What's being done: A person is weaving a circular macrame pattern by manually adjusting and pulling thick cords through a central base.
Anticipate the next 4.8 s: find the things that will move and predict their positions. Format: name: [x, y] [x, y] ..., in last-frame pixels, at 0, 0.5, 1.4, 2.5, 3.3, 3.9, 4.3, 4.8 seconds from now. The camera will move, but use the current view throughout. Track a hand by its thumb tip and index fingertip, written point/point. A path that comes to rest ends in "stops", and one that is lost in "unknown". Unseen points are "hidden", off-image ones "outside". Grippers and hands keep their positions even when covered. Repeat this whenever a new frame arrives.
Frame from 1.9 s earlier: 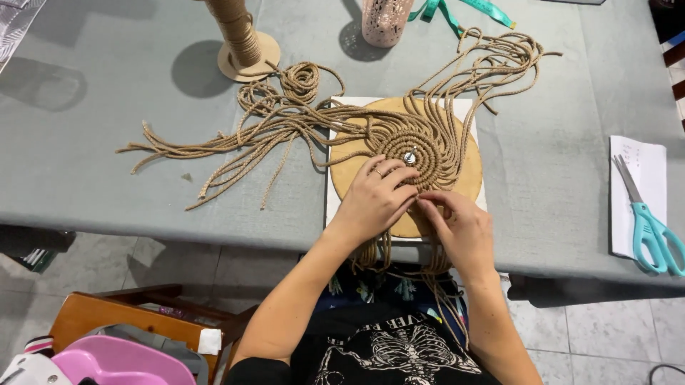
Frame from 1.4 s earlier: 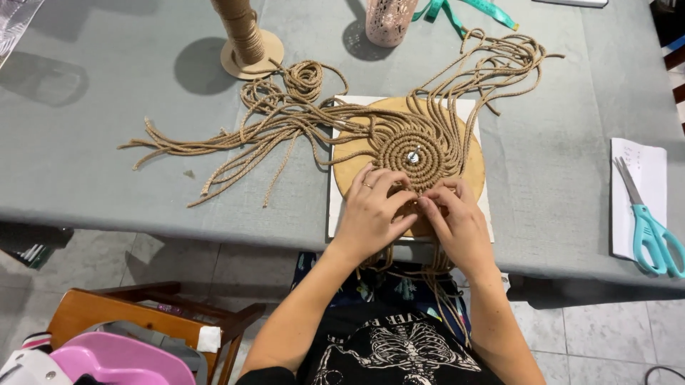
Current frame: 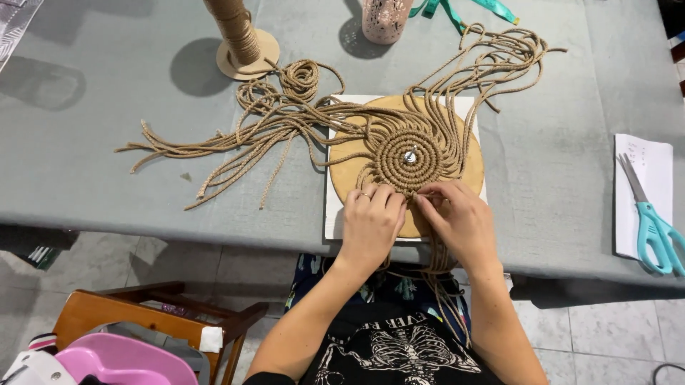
left hand: [404, 204]/[399, 201] [399, 204]/[397, 191] [408, 206]/[397, 202] [416, 198]/[405, 187] [419, 231]/[403, 200] [360, 113]/[345, 81] [421, 203]/[419, 193] [392, 255]/[390, 235]
right hand: [417, 201]/[420, 192] [420, 196]/[429, 190] [417, 201]/[415, 189] [428, 205]/[436, 189] [419, 216]/[424, 210] [437, 195]/[431, 196] [425, 204]/[426, 198] [434, 207]/[436, 203]

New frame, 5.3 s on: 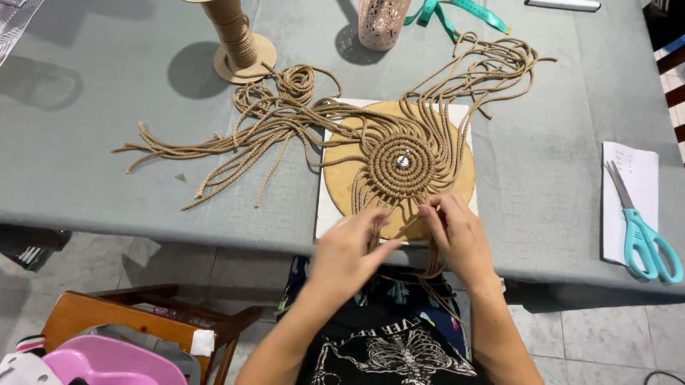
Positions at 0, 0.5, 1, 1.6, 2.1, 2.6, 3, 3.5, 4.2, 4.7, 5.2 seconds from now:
left hand: [401, 243]/[388, 215] [398, 218]/[396, 202] [399, 201]/[400, 201] [377, 239]/[378, 238] [421, 202]/[418, 193] [406, 201]/[406, 189] [413, 226]/[404, 225] [390, 259]/[386, 245] [397, 207]/[396, 199] [407, 214]/[399, 211] [398, 231]/[390, 230]
right hand: [422, 207]/[426, 209] [423, 214]/[424, 199] [415, 205]/[414, 197] [413, 202]/[416, 198] [427, 199]/[426, 190] [419, 206]/[418, 198] [420, 203]/[428, 193] [417, 200]/[423, 191] [427, 195]/[425, 187] [417, 204]/[417, 195] [414, 199]/[417, 193]

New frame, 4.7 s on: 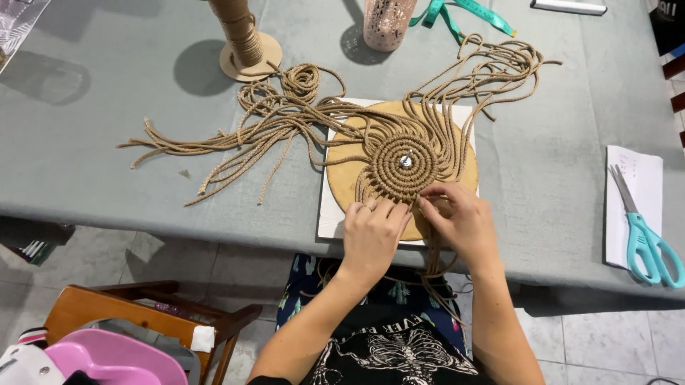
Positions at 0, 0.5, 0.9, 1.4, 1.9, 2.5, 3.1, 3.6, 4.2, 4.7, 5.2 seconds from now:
left hand: [410, 213]/[402, 210] [401, 230]/[392, 228] [407, 237]/[400, 232] [350, 274]/[321, 261] [337, 298]/[347, 296] [264, 184]/[259, 154] [380, 277]/[371, 215] [366, 236]/[369, 210] [404, 219]/[397, 162] [395, 247]/[389, 184] [399, 251]/[391, 195]
right hand: [420, 202]/[420, 194] [417, 198]/[420, 191] [414, 201]/[410, 194] [412, 206]/[408, 171] [413, 208]/[406, 175] [407, 211]/[411, 175] [388, 198]/[418, 169] [401, 216]/[420, 178] [418, 209]/[426, 177] [415, 220]/[426, 219] [415, 227]/[422, 219]

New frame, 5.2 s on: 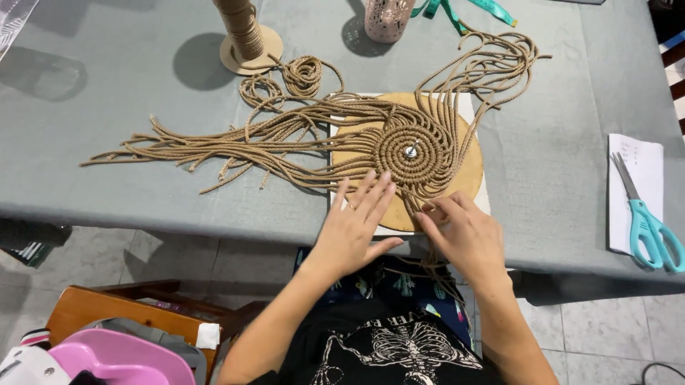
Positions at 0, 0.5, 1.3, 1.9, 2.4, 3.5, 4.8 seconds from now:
left hand: [404, 242]/[396, 186] [397, 236]/[399, 208] [343, 105]/[338, 67] [402, 211]/[405, 185] [373, 233]/[360, 198] [390, 191]/[388, 187] [360, 221]/[366, 215]
right hand: [420, 218]/[427, 209] [420, 214]/[430, 213] [426, 200]/[418, 199] [410, 214]/[408, 208] [413, 203]/[414, 202] [414, 194]/[408, 182] [404, 193]/[406, 185]

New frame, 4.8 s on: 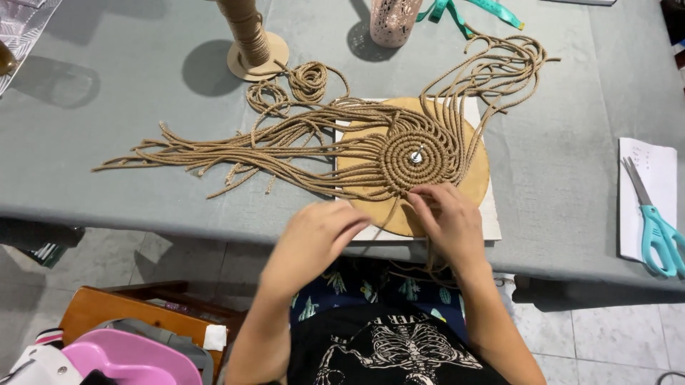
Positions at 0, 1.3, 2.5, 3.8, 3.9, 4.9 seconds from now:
left hand: [366, 228]/[371, 221] [409, 226]/[402, 223] [400, 202]/[398, 194] [393, 216]/[387, 207] [397, 217]/[389, 204] [419, 231]/[416, 208]
right hand: [410, 199]/[412, 191] [419, 199]/[423, 201] [418, 202]/[418, 192] [410, 199]/[409, 187] [413, 199]/[413, 184] [417, 209]/[419, 198]

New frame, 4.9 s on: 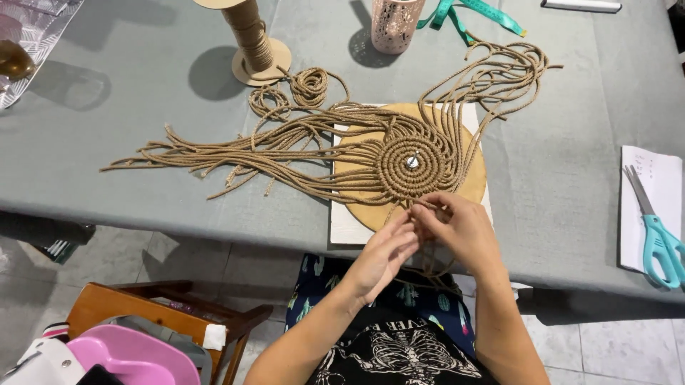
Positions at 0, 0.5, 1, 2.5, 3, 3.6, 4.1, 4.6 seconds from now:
left hand: [415, 234]/[413, 212] [380, 135]/[378, 124] [411, 201]/[412, 190] [418, 210]/[418, 194] [386, 216]/[383, 210] [411, 202]/[407, 199] [407, 202]/[405, 195] [364, 260]/[371, 258]
right hand: [414, 212]/[416, 202] [429, 200]/[423, 196] [417, 214]/[418, 205] [426, 196]/[428, 201] [423, 204]/[425, 196] [432, 201]/[429, 198] [417, 202]/[418, 195] [415, 198]/[420, 195]

